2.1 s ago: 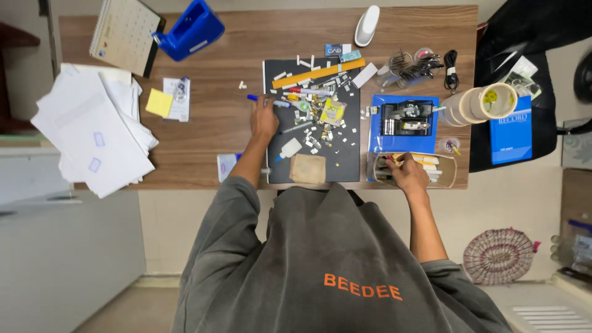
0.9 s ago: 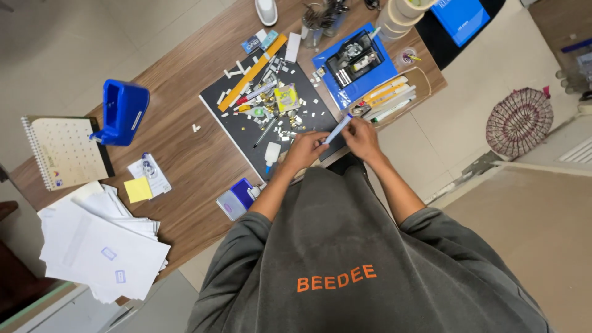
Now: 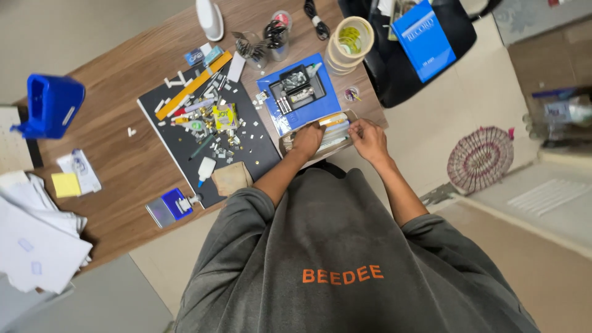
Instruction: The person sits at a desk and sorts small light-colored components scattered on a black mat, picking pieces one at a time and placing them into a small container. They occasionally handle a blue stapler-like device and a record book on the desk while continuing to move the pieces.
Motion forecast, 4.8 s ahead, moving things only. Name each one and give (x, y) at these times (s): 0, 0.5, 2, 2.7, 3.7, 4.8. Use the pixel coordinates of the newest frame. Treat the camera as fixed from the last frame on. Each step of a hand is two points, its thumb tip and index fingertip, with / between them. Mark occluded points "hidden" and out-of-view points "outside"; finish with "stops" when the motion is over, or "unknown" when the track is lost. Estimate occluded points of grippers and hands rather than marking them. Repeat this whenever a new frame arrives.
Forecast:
red-capped white marker: (193, 108) (193, 108) (318, 136) (336, 128) hidden (326, 141)
small yellow packet: (224, 117) (224, 117) (224, 117) (224, 117) (224, 117) (227, 163)
left hand: (320, 134)/(323, 128) (240, 146)/(241, 140) (308, 148)/(311, 138) (334, 135)/(333, 127) (262, 198)/(260, 193) (217, 171)/(216, 152)
right hand: (349, 130)/(352, 127) (293, 131)/(295, 129) (343, 126)/(346, 128) (369, 127)/(372, 122) (241, 141)/(234, 122) (222, 183)/(217, 178)

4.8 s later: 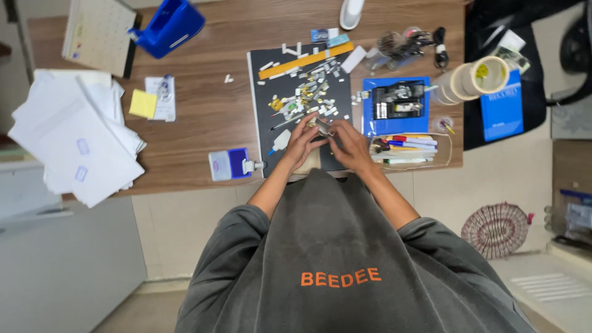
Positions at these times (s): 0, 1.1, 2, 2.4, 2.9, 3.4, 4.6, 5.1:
small yellow packet: (321, 127) (399, 111) (382, 114) (386, 112) hidden hidden hidden hidden
bunch of small white sticks: hidden hidden hidden hidden hidden hidden (257, 81) (269, 92)
left hand: (316, 129)/(317, 112) (397, 124)/(402, 112) (397, 121)/(397, 108) (394, 118)/(394, 111) (367, 132)/(367, 124) (282, 113)/(284, 108) (257, 83)/(260, 79) (268, 90)/(272, 86)
right hand: (331, 139)/(332, 131) (436, 108)/(438, 102) (415, 127)/(408, 107) (415, 115)/(415, 111) (391, 123)/(394, 120) (315, 91)/(315, 91) (281, 67)/(273, 59) (273, 82)/(274, 77)

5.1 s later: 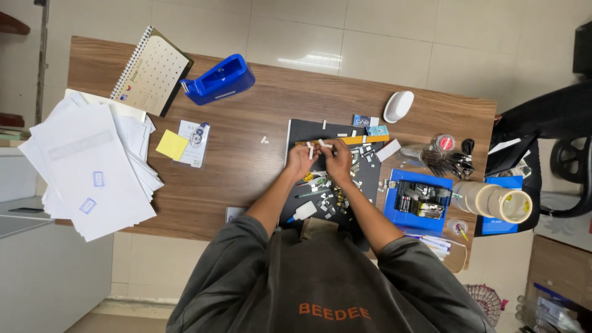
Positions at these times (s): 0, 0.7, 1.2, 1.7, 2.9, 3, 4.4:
bunch of small white sticks: (310, 149) (274, 146) (281, 161) (287, 177) (292, 172) (325, 186) (444, 220)
left hand: (309, 146)/(315, 145) (285, 140)/(278, 144) (279, 149)/(274, 147) (289, 165)/(291, 170) (303, 166)/(301, 167) (336, 183)/(335, 183) (460, 221)/(452, 220)
right hand: (322, 147)/(324, 143) (331, 130)/(337, 123) (342, 131)/(340, 129) (320, 167)/(324, 157) (345, 195)/(348, 182) (386, 210)/(391, 202) (467, 232)/(467, 225)

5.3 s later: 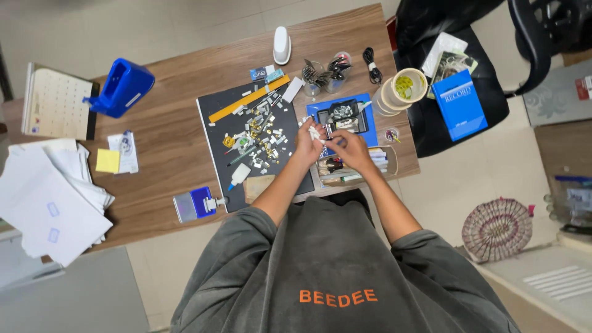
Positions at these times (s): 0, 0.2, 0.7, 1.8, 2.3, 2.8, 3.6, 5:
bunch of small white sticks: (314, 133) (320, 137) (308, 142) (318, 146) (318, 145) (330, 143) (324, 140) (342, 123)
left hand: (311, 119)/(313, 125) (315, 121)/(318, 129) (305, 129)/(309, 136) (321, 136)/(328, 136) (319, 134)/(327, 134) (331, 135)/(339, 134) (325, 129)/(333, 128) (332, 119)/(341, 117)
right hand: (329, 143)/(333, 136) (324, 143)/(329, 137) (348, 133)/(350, 132) (347, 133)/(349, 130) (348, 135)/(350, 130) (333, 143)/(337, 138) (331, 140)/(332, 135) (345, 141)/(345, 131)

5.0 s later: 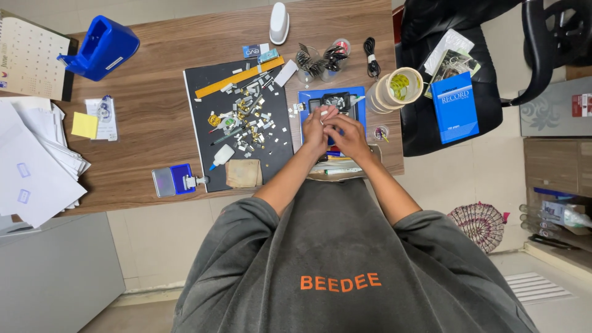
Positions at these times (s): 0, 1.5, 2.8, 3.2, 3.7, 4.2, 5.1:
bunch of small white sticks: (325, 114) (339, 120) hidden hidden hidden hidden hidden
left hand: (317, 108)/(326, 107) (337, 130)/(340, 126) (218, 108)/(218, 94) (224, 102)/(225, 94) (227, 99)/(229, 93) (224, 109)/(226, 97) (244, 77)/(247, 73)
right hand: (323, 134)/(325, 123) (347, 132)/(345, 126) (248, 104)/(245, 92) (250, 101)/(248, 94) (241, 103)/(243, 93) (251, 114)/(258, 111) (327, 123)/(332, 123)

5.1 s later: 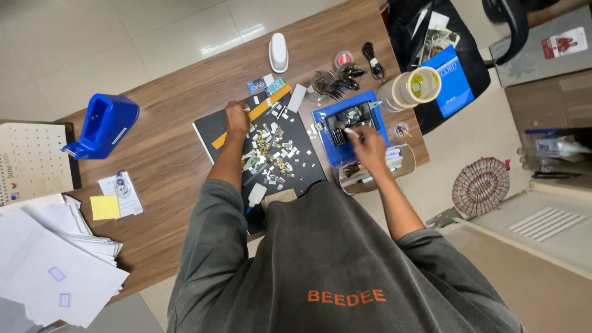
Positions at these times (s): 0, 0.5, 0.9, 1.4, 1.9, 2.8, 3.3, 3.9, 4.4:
few small white sticks: hidden (275, 124) (341, 140) (380, 128) (345, 142) (371, 127) (369, 127) hidden hidden
left hand: (245, 111)/(247, 106) (277, 130)/(275, 123) (342, 141)/(341, 136) (371, 131)/(371, 127) (348, 143)/(345, 136) (365, 137)/(364, 128) (364, 140)/(363, 132) (256, 167)/(255, 161) (236, 165)/(234, 155)
right hand: (350, 133)/(353, 131) (366, 132)/(365, 125) (374, 135)/(374, 124) (389, 127)/(391, 122) (375, 128)/(373, 126) (382, 129)/(379, 123) (379, 128)/(377, 123) (328, 145)/(327, 141) (286, 172)/(287, 167)

